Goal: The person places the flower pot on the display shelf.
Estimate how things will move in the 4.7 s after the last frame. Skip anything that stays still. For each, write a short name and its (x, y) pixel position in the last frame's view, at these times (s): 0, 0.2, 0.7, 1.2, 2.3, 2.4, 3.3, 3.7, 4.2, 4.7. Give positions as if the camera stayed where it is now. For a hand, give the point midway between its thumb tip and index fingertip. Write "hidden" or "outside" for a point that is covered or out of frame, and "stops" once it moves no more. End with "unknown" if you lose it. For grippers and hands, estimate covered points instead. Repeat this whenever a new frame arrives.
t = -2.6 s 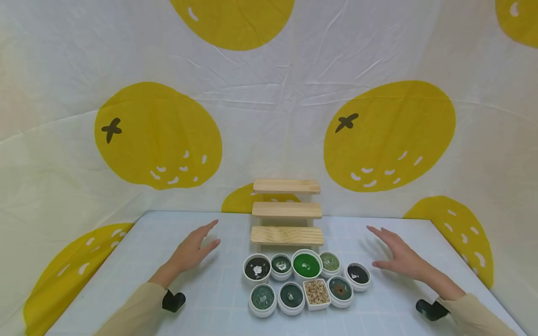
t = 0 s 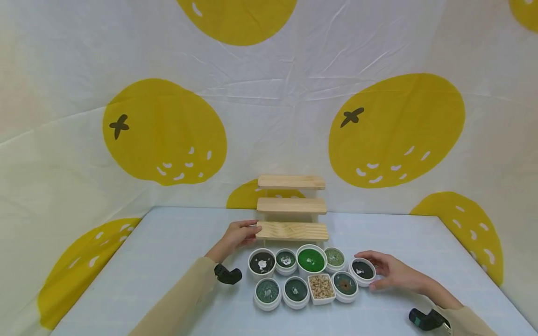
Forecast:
small white round pot with black filling: (362, 272) (362, 272) (362, 271) (362, 272) (364, 269) (364, 268) (362, 245) (351, 235) (333, 223) (324, 220)
right hand: (364, 273) (365, 273) (365, 273) (364, 273) (367, 270) (366, 269) (363, 245) (351, 236) (335, 225) (324, 221)

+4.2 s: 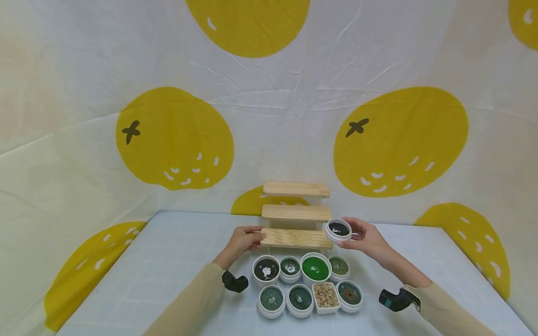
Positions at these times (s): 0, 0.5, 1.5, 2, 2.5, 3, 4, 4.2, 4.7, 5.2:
small white round pot with black filling: (338, 231) (328, 227) (309, 202) (298, 195) (290, 189) (284, 185) (279, 182) stops
right hand: (339, 232) (329, 228) (309, 204) (298, 196) (289, 190) (283, 185) (279, 183) stops

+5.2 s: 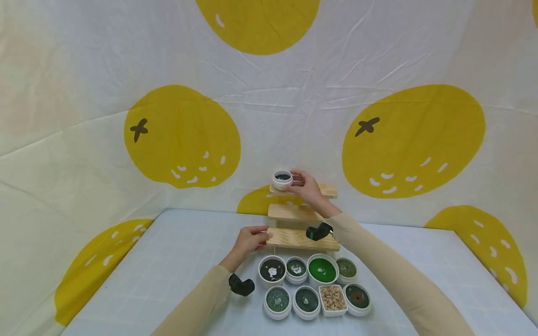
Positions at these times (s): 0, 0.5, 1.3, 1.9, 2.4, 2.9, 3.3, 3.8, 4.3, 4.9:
right hand: (287, 179) (291, 182) (298, 202) (311, 221) (324, 239) (338, 247) (350, 256) (364, 276) (364, 291) (365, 301)

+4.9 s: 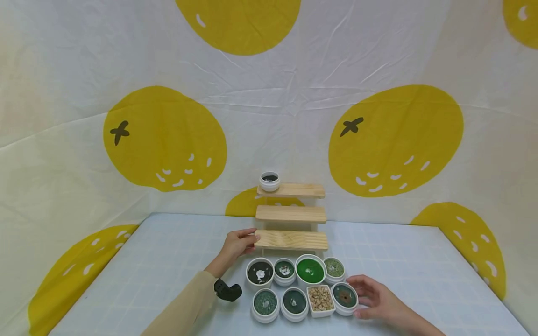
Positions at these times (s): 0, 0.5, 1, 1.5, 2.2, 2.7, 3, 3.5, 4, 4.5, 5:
white round pot with teal filling and brown spot: (344, 299) (344, 299) (344, 298) (345, 300) (348, 303) (355, 295) (357, 281) (346, 266) (336, 256) (327, 248) (323, 238)
right hand: (352, 299) (347, 299) (345, 299) (344, 300) (348, 303) (354, 295) (356, 281) (346, 267) (336, 256) (326, 250) (322, 239)

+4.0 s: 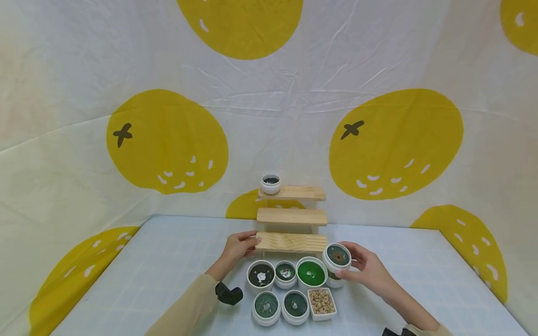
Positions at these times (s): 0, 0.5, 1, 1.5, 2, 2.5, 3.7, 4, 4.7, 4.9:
white round pot with teal filling and brown spot: (337, 258) (328, 250) (324, 240) (321, 226) (313, 218) (306, 209) (295, 193) (294, 191) stops
right hand: (337, 258) (327, 252) (323, 241) (321, 228) (313, 220) (306, 211) (294, 195) (294, 192) (294, 189) (294, 188)

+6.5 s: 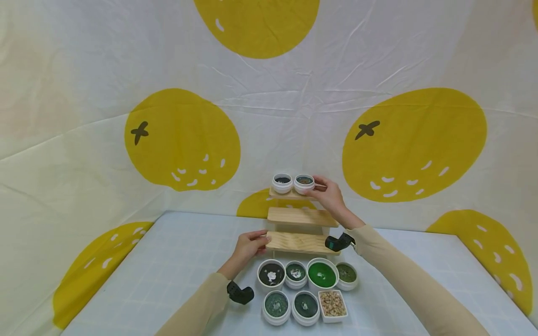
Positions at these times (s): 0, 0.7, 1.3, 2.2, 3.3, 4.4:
right hand: (308, 184) (317, 193) (320, 219) (348, 252) (358, 273) (346, 279)

